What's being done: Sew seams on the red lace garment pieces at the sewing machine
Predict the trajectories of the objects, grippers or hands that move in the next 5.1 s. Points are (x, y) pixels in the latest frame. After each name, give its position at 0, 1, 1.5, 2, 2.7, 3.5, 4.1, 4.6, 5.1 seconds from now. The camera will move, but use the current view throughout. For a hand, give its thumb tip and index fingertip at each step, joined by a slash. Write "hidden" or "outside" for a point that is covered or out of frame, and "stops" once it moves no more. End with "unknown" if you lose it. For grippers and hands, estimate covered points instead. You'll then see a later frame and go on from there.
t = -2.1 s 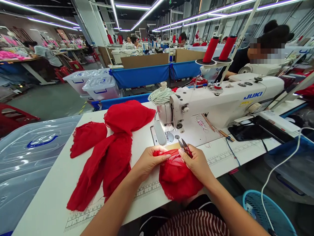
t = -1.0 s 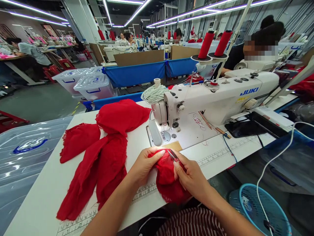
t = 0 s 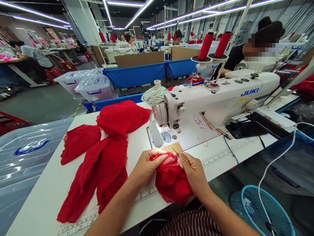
red lace garment piece: (173, 178) (174, 179) (174, 181) (171, 181) (172, 182) (174, 179) (176, 199) (171, 189) (182, 187)
red-handled thread snips: (179, 157) (189, 149) (190, 148) (179, 158) (211, 136) (188, 155) (214, 145) stops
left hand: (171, 156)/(172, 156) (173, 158)/(173, 163) (171, 157)/(170, 160) (172, 158)/(171, 159) (171, 158)/(168, 162) (164, 154)/(161, 160) (165, 173)/(162, 159) (153, 183)/(157, 185) (174, 177)/(173, 180)
right hand: (181, 153)/(182, 167) (184, 148)/(184, 152) (182, 149)/(184, 154) (171, 156)/(175, 161) (198, 137)/(198, 141) (181, 152)/(181, 156) (183, 192)/(179, 182) (185, 173)/(183, 168) (188, 159)/(182, 152)

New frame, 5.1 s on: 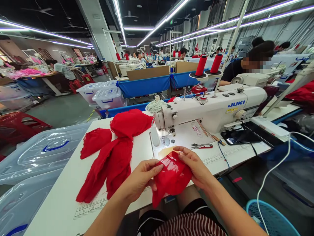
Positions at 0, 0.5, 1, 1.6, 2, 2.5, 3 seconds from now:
red lace garment piece: (171, 176) (167, 182) (169, 179) (169, 181) (172, 177) (165, 163) (167, 168)
left hand: (165, 167)/(165, 172) (164, 155)/(174, 164) (165, 161)/(166, 162) (168, 169)/(168, 168) (165, 168)/(167, 177) (161, 178)/(163, 180) (167, 165)/(170, 170)
right hand: (177, 154)/(174, 151) (167, 167)/(172, 165) (175, 165)/(177, 171) (176, 171)/(172, 150) (175, 171)/(172, 165) (175, 172)/(172, 178) (168, 173)/(162, 163)

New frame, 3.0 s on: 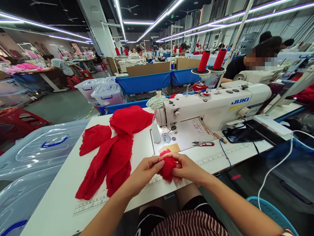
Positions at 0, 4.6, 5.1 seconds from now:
red lace garment piece: (168, 165) (165, 144) (167, 141)
right hand: (169, 171)/(163, 161) (171, 146)/(170, 147) (175, 140)/(174, 140)

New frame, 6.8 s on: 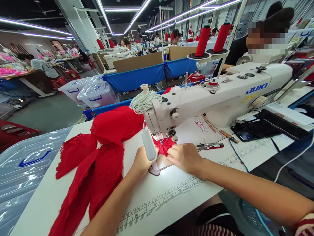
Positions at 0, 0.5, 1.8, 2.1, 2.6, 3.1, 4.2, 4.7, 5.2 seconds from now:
red lace garment piece: (164, 146) (162, 145) (165, 154) (165, 153) (165, 151) (164, 149) (165, 147) stops
left hand: (161, 149)/(157, 157) (162, 146)/(157, 153) (171, 178)/(164, 171) (173, 177)/(166, 164) (168, 169)/(163, 158) (170, 169)/(162, 156) (151, 165)/(166, 155) (159, 164)/(164, 157) (162, 151)/(165, 148)
right hand: (169, 155)/(174, 159) (167, 151)/(168, 155) (175, 154)/(168, 157) (175, 157)/(169, 156) (176, 154)/(171, 154) (173, 153)/(170, 151) (172, 154)/(170, 151) (173, 150)/(171, 152) (175, 142)/(169, 143)

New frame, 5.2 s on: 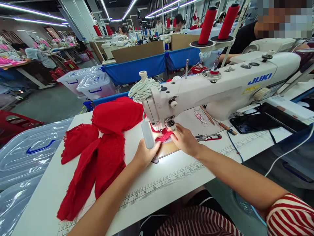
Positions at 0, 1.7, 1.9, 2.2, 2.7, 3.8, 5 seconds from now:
left hand: (160, 140)/(164, 138) (160, 148)/(163, 148) (159, 150)/(163, 144) (155, 155)/(162, 144) (155, 146)/(161, 140) (155, 145)/(160, 147) (154, 146)/(159, 143)
right hand: (173, 132)/(168, 133) (173, 135)/(176, 143) (174, 135)/(176, 143) (173, 136)/(175, 143) (174, 137)/(175, 144) (173, 137)/(173, 144) (174, 138)/(171, 146)

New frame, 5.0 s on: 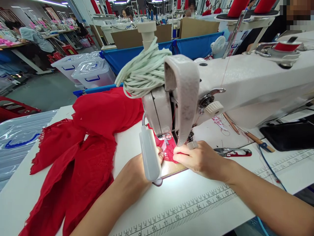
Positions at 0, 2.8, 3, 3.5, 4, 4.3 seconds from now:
right hand: (187, 152)/(181, 162) (184, 155)/(183, 161) (186, 153)/(183, 158) (183, 148)/(178, 152) stops

